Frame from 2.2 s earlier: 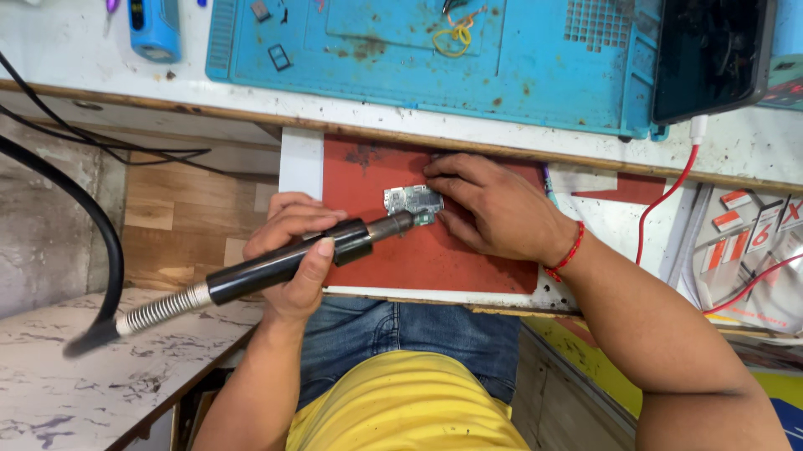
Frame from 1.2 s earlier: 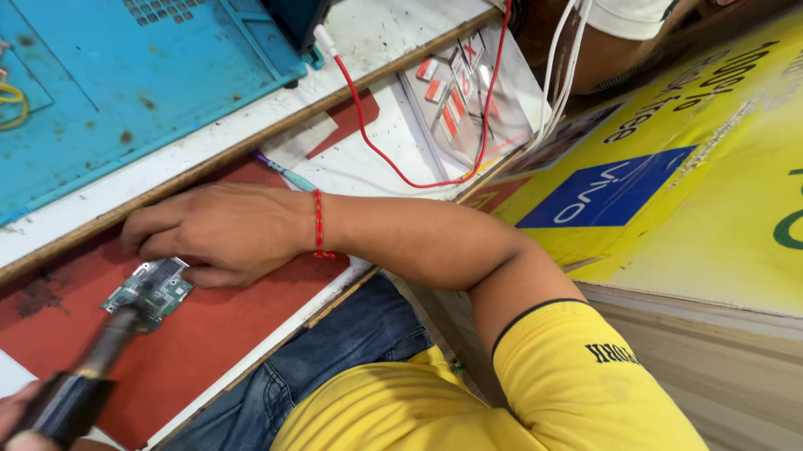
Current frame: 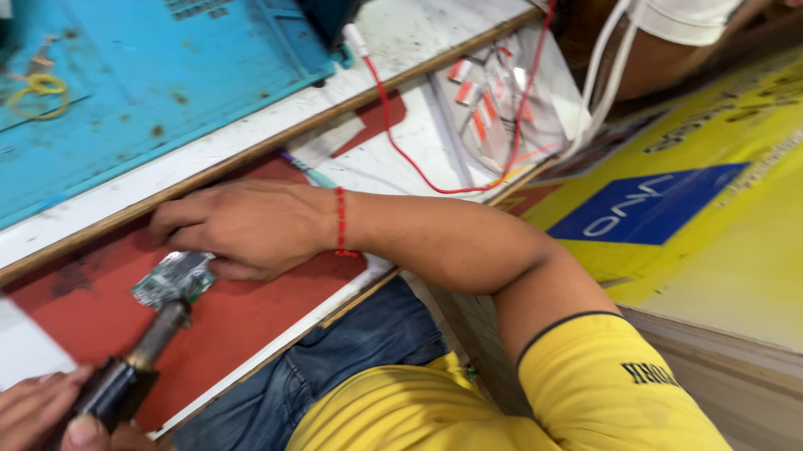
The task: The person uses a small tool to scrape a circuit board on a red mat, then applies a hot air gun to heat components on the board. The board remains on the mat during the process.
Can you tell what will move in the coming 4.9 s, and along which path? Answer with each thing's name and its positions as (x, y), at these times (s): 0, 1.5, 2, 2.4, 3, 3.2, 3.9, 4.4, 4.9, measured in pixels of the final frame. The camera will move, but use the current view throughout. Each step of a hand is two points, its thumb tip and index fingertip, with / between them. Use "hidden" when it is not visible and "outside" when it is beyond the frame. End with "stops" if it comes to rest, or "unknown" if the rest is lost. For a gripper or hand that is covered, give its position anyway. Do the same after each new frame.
black hot air gun with hose: (107, 398) outside outside outside outside outside outside outside outside
left hand: (84, 401)/(63, 386) (65, 412)/(43, 392) (71, 408)/(54, 391) (44, 422)/(29, 401) (54, 419)/(42, 397) (68, 412)/(50, 393) (56, 414)/(36, 395) (75, 418)/(59, 397) (64, 414)/(41, 395)
right hand: (217, 268)/(178, 252) (192, 270)/(154, 248) (193, 269)/(153, 251) (191, 270)/(148, 251) (191, 269)/(150, 252) (190, 270)/(149, 252) (193, 267)/(153, 250) (193, 269)/(155, 252) (195, 277)/(144, 257)

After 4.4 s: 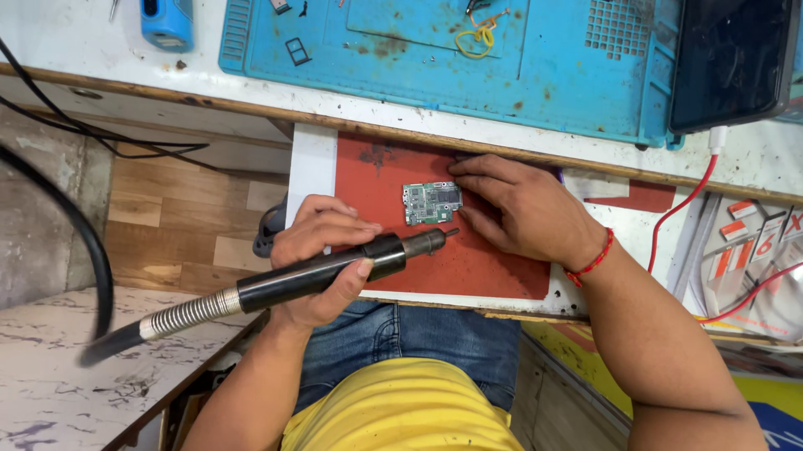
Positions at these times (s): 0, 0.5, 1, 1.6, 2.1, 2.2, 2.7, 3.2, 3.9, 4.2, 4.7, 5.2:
black hot air gun with hose: (317, 273) (315, 268) (299, 255) (317, 266) (308, 259) (304, 263) (292, 258) (296, 263) (313, 262) (303, 254) (314, 263) (320, 266)
left hand: (362, 250)/(357, 229) (367, 244)/(359, 221) (360, 241)/(353, 220) (363, 245)/(358, 221) (358, 242)/(351, 221) (356, 238)/(350, 219) (343, 236)/(342, 219) (342, 234)/(344, 215) (361, 242)/(356, 223) (357, 239)/(350, 220) (366, 243)/(357, 221) (370, 243)/(361, 219)
right hand: (467, 213)/(456, 183) (464, 219)/(451, 182) (462, 216)/(451, 185) (464, 217)/(452, 185) (464, 232)/(450, 181) (464, 230)/(452, 181) (466, 228)/(453, 182) (467, 230)/(454, 184) (467, 230)/(454, 184) (469, 231)/(455, 185) (464, 231)/(448, 185) (467, 223)/(452, 183)

